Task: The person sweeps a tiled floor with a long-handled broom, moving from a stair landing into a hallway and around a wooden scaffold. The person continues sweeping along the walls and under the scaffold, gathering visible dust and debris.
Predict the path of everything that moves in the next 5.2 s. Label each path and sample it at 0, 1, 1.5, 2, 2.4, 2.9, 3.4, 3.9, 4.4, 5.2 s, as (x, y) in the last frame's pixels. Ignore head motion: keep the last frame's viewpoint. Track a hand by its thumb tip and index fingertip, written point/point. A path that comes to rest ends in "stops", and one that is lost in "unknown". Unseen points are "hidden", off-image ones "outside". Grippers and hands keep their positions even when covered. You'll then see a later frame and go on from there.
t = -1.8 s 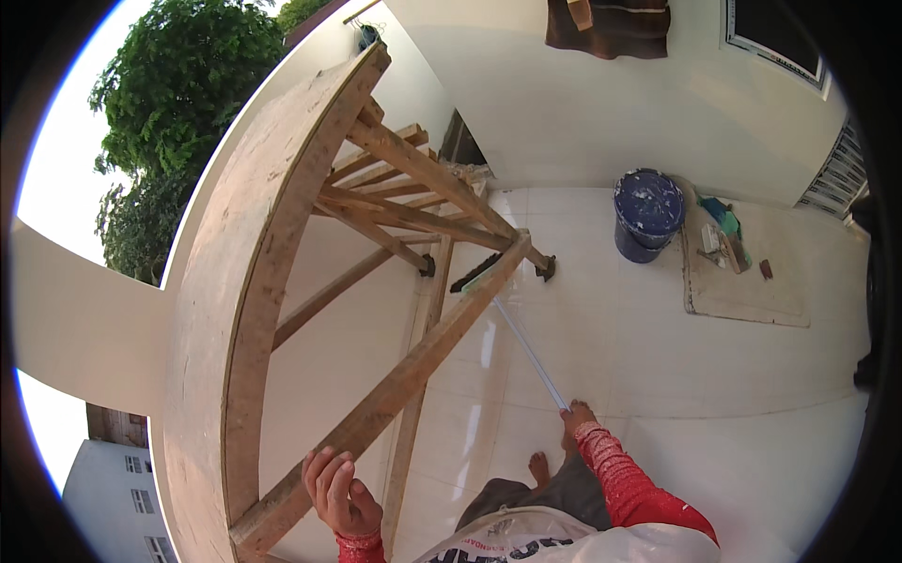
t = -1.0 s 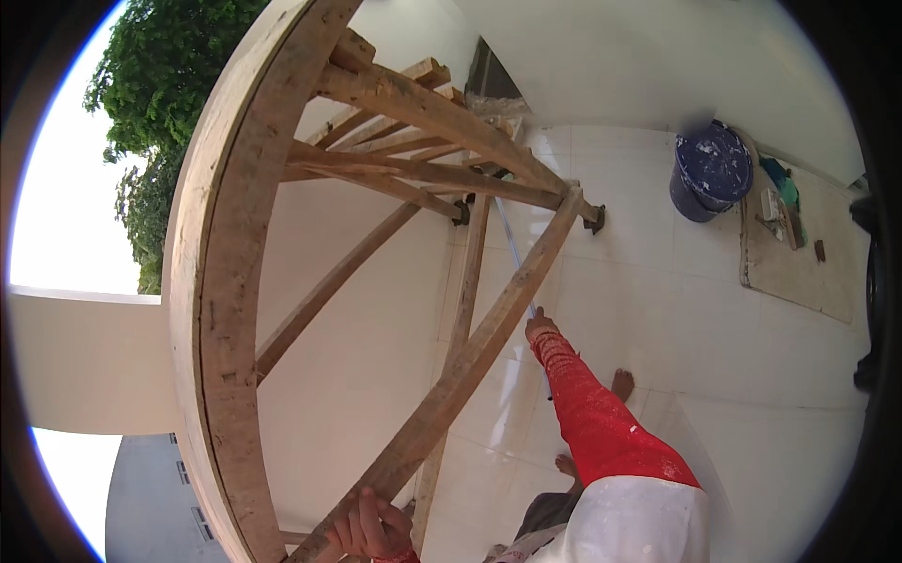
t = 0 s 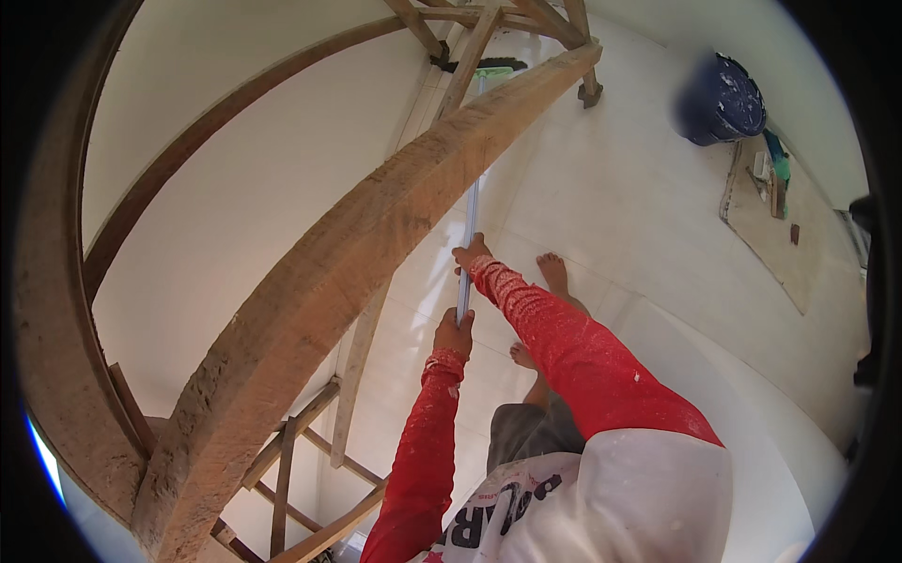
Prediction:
long-handled broom with green head and black bristles: (472, 204) (531, 232) (504, 358) (579, 277) (469, 387) (438, 306) (439, 419) (486, 331) (472, 396) (461, 431)
left hand: (473, 316)/(466, 325) (491, 391)/(476, 389) (430, 517)/(422, 522) (517, 390)/(508, 391) (409, 547)/(407, 554) (438, 388)/(445, 390) (432, 549)/(432, 557) (462, 458)/(455, 463) (426, 547)/(420, 550) (400, 543)/(400, 549)
right hand: (457, 253)/(473, 246) (520, 229)/(522, 235) (473, 407)/(483, 405) (579, 251)/(581, 254) (439, 436)/(450, 432) (431, 276)/(444, 267) (421, 482)/(435, 477) (486, 294)/(498, 294) (449, 445)/(458, 441) (430, 472)/(444, 467)

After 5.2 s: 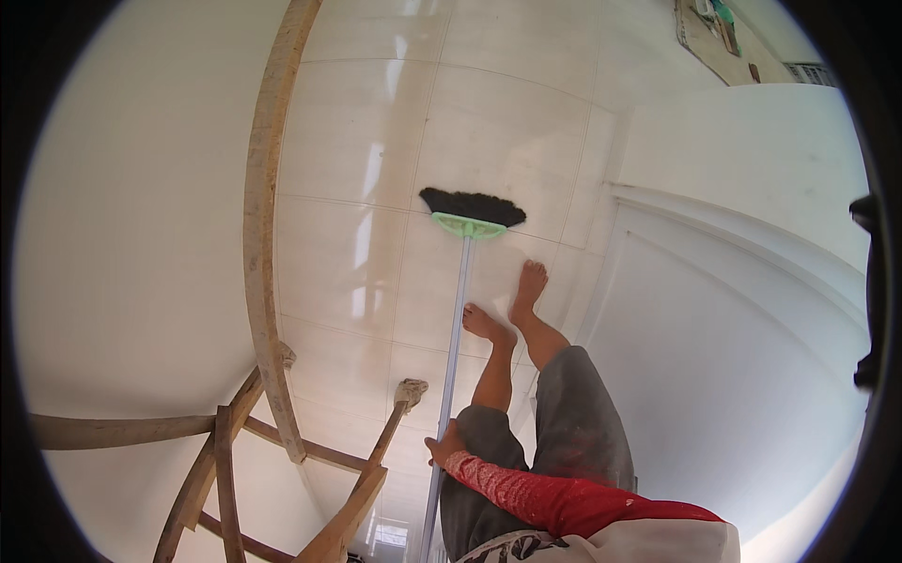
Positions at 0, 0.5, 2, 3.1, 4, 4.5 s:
long-handled broom with green head and black bristles: (454, 352) (556, 260) (434, 414) (368, 423) (432, 429) (494, 339)
left hand: (425, 557)/outside (468, 445)/(470, 453) outside outside outside (447, 488)/(445, 493)
right hand: (428, 431)/(448, 417) (546, 217)/(567, 213) (433, 474)/(449, 459) (378, 464)/(386, 450) (414, 476)/(441, 455) (486, 284)/(495, 280)

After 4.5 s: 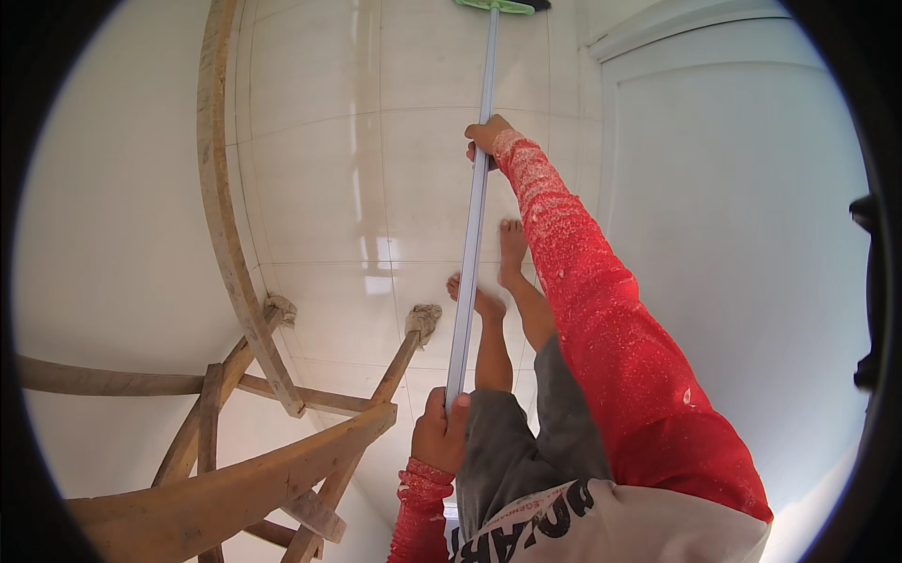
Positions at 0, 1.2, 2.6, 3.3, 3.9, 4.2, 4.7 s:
long-handled broom with green head and black bristles: (479, 183) (485, 367) (491, 392) (466, 385) (491, 363) (485, 371) (485, 474)
left hand: (454, 406)/(456, 418) (437, 543)/(428, 550) (525, 425)/(501, 411) (473, 379)/(459, 367) (501, 381)/(483, 351) (511, 364)/(494, 319) (472, 538)/(482, 528)
right hand: (461, 135)/(474, 135) (471, 390)/(490, 367) (541, 519)/(552, 503) (474, 500)/(483, 486) (471, 473)/(478, 462) (461, 447)/(466, 437) outside

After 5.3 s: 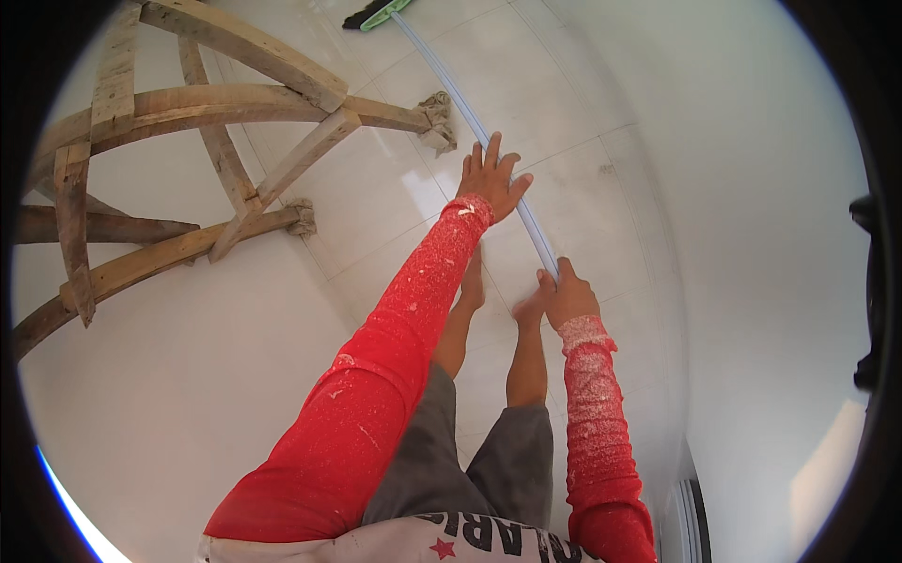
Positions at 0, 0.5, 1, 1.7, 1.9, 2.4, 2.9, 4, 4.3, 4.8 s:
long-handled broom with green head and black bristles: (479, 134) (597, 336) (364, 222) (385, 259) (478, 340) (414, 267) (549, 406) (620, 461) (627, 499) (749, 352)
left hand: (530, 180)/(515, 155) (609, 542)/(624, 513) (421, 281)/(420, 270) (400, 261)/(397, 265) (538, 408)/(515, 403) (423, 251)/(414, 252) (586, 462)/(574, 455) (610, 520)/(621, 499) (612, 513)/(624, 504) (689, 256)/(696, 233)
right hand: (546, 279)/(562, 278) outside/(615, 562) (477, 353)/(486, 343) (491, 387)/(498, 357) (577, 517)/(588, 503) (457, 420)/(468, 410) outside/(618, 562) outside outside (760, 533)/(754, 525)

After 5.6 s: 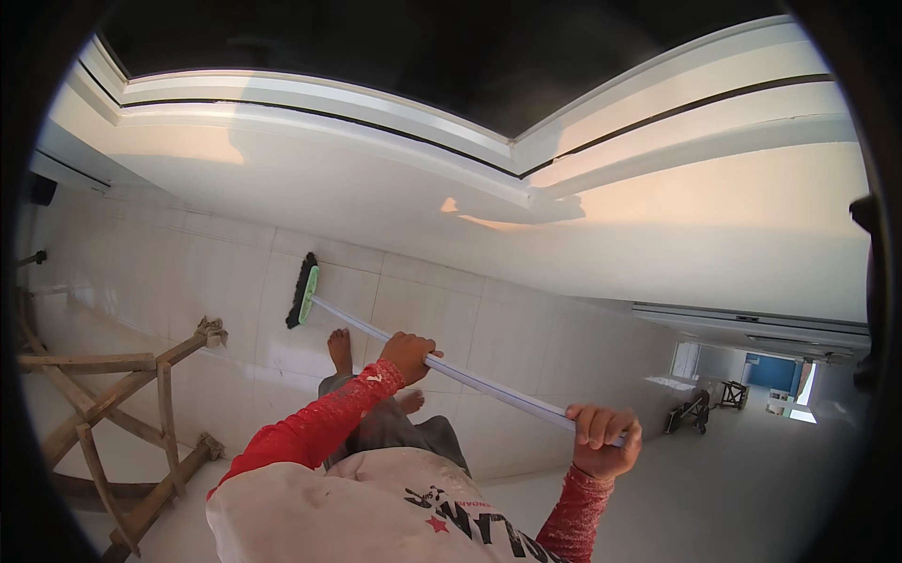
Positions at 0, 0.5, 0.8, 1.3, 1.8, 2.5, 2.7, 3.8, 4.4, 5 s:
long-handled broom with green head and black bristles: (423, 356) (520, 371) (581, 400) (409, 417) (471, 471) (467, 479) (542, 480) outside outside (526, 523)
left hand: (433, 359)/(429, 357) (512, 369)/(513, 366) (585, 396)/(579, 392) (401, 393)/(401, 388) (510, 420)/(503, 416) (471, 427)/(465, 429) (556, 431)/(551, 428) (347, 526)/(356, 527) (311, 538)/(320, 533) (507, 490)/(508, 489)
right hand: (641, 427)/(611, 443) (651, 425)/(639, 439) (723, 448)/(707, 450) (534, 453)/(535, 460) outside (580, 537)/(589, 527) outside/(620, 548) outside outside outside

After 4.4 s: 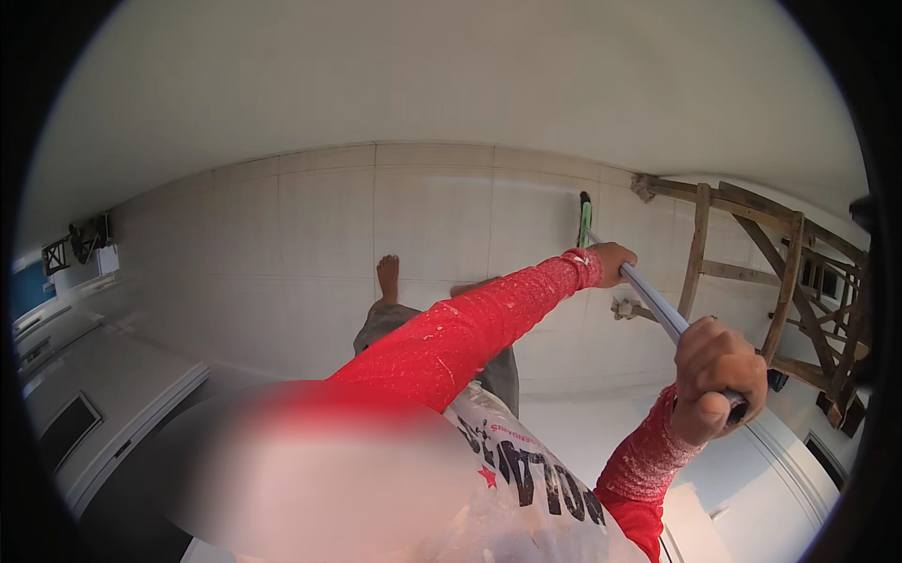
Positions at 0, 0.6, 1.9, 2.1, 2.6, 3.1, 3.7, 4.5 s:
long-handled broom with green head and black bristles: (627, 273) (293, 247) (211, 149) (228, 152) (177, 197) (291, 338) (156, 298) (177, 398)
left hand: (633, 278)/(618, 272) (321, 244)/(317, 244) (292, 139)/(290, 153) (322, 148)/(321, 152) (220, 183)/(218, 187) (366, 315)/(370, 319) (214, 235)/(217, 243) (187, 317)/(190, 318)
right hand: (705, 422)/(706, 383) (386, 235)/(379, 256) (100, 79)/(116, 95) (90, 138)/(112, 137) (133, 140)/(144, 147) (160, 313)/(171, 306) unknown

